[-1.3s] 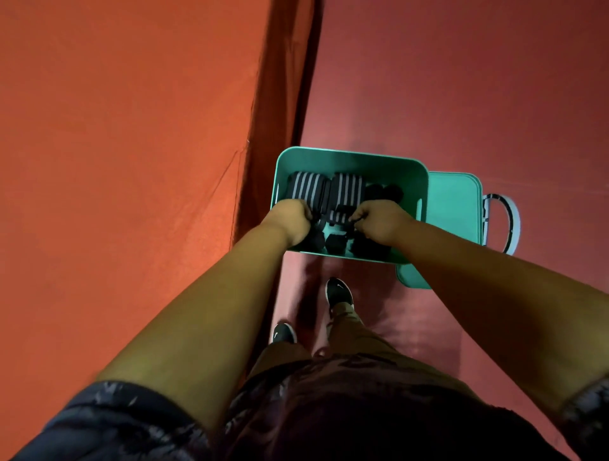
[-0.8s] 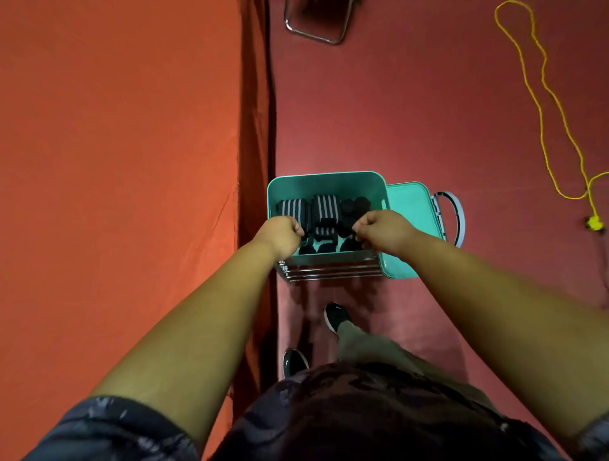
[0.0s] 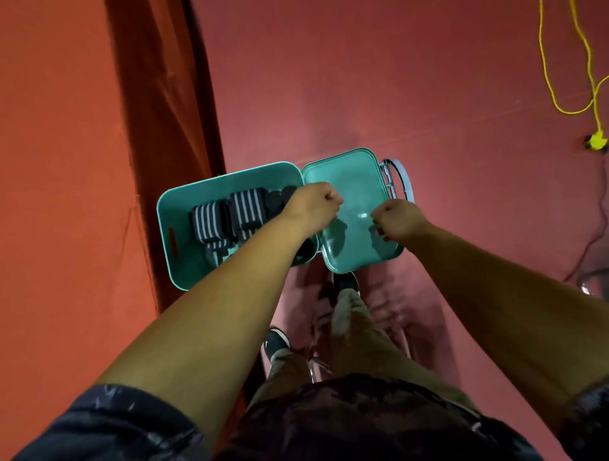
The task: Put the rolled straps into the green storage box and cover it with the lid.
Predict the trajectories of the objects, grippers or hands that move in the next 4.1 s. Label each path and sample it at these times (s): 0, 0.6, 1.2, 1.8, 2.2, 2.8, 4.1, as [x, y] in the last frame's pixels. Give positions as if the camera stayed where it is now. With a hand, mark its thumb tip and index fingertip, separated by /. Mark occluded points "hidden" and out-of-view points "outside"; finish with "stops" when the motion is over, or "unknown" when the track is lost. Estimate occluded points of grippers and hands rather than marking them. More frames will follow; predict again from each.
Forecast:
green plastic box lid: [352, 210] [353, 207] [353, 213] [271, 157] [243, 196] [242, 222] [243, 225]
left hand: [330, 204]/[338, 208] [322, 193]/[336, 194] [318, 188]/[333, 189] [220, 140]/[232, 167] [182, 250]/[178, 238] [174, 284]/[173, 263] [191, 287]/[186, 281]
right hand: [380, 217]/[377, 228] [369, 204]/[377, 202] [374, 213]/[384, 208] [306, 186]/[306, 178] [271, 202]/[283, 206] [302, 232]/[314, 220] [298, 248]/[315, 218]

